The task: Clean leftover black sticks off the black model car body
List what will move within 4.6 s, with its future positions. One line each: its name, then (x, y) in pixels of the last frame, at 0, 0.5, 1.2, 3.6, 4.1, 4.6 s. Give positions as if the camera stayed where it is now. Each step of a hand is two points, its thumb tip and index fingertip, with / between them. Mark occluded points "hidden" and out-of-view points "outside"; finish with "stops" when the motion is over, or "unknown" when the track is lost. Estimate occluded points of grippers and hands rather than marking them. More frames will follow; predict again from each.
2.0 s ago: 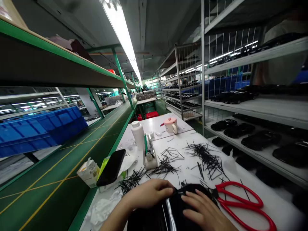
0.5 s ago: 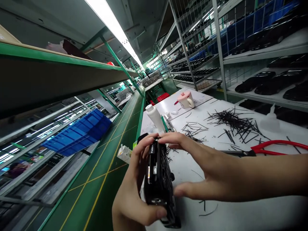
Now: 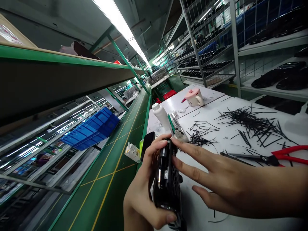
black model car body: (167, 183) (169, 179) (247, 195) (219, 157) (216, 193) (228, 183)
black tweezers: (241, 158) (241, 158) (241, 158) (241, 158) (244, 150) (263, 168)
left hand: outside/(165, 145) (178, 220)/(162, 141) outside/(261, 162) unknown
right hand: (196, 179)/(173, 162) (205, 182)/(176, 167) (285, 169)/(256, 159) unknown

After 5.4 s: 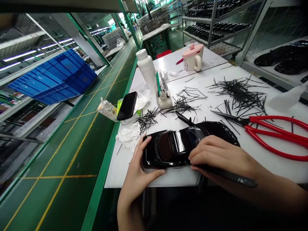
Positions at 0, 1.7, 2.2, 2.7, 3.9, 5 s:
black tweezers: (226, 175) (238, 125) (232, 114) stops
thin black stick: hidden (188, 172) (189, 178) (192, 168) (207, 165) (205, 159)
left hand: (163, 167)/(150, 138) (177, 157)/(179, 175) (176, 165)/(181, 179) (182, 160)/(182, 168) (198, 157)/(199, 163) (197, 159)/(194, 166)
right hand: (198, 166)/(192, 172) (241, 130)/(238, 131) (210, 110)/(209, 113) (200, 110)/(200, 111) (208, 160)/(210, 156) (202, 161)/(205, 156)

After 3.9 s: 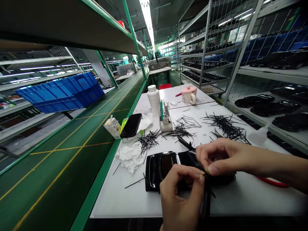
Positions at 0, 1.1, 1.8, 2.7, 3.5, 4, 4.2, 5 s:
thin black stick: (208, 182) (206, 177) (203, 177) (198, 186) (192, 186) hidden hidden hidden
left hand: (200, 175)/(201, 180) (199, 177)/(197, 183) (197, 184)/(197, 188) (180, 184)/(188, 197) (182, 185)/(186, 188) (183, 181)/(181, 172) (183, 182)/(181, 172) (182, 186)/(181, 174)
right hand: (208, 174)/(210, 175) (204, 178)/(205, 176) (212, 174)/(214, 184) unknown

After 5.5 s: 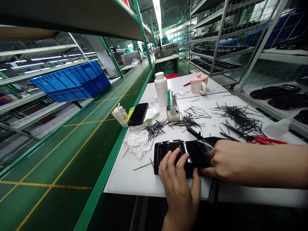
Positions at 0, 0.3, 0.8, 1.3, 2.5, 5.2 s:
left hand: (188, 168)/(187, 156) (189, 168)/(188, 156) (188, 174)/(197, 165) (201, 175)/(206, 173) (191, 166)/(195, 177) (189, 168)/(188, 182)
right hand: (211, 169)/(205, 171) (213, 170)/(208, 172) (215, 168)/(217, 174) (217, 172)/(212, 177) unknown

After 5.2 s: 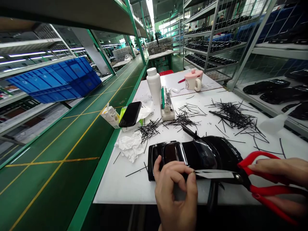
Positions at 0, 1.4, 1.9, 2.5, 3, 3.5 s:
translucent glue squeeze bottle: (273, 124) (273, 124) (274, 121) (196, 177) (194, 175) (192, 177)
left hand: (185, 174)/(185, 193) (183, 174)/(185, 194) (183, 169)/(187, 190) (176, 179)/(181, 198) (177, 180)/(180, 202) (179, 186)/(180, 207)

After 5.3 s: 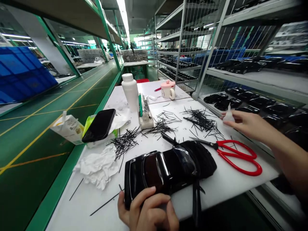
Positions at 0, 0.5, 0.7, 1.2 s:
black tweezers: (193, 123) (193, 123) (193, 123) (200, 113)
right hand: (225, 120)/(221, 117) (226, 127)/(234, 126) (209, 129)/(209, 131) (203, 126)/(199, 121)

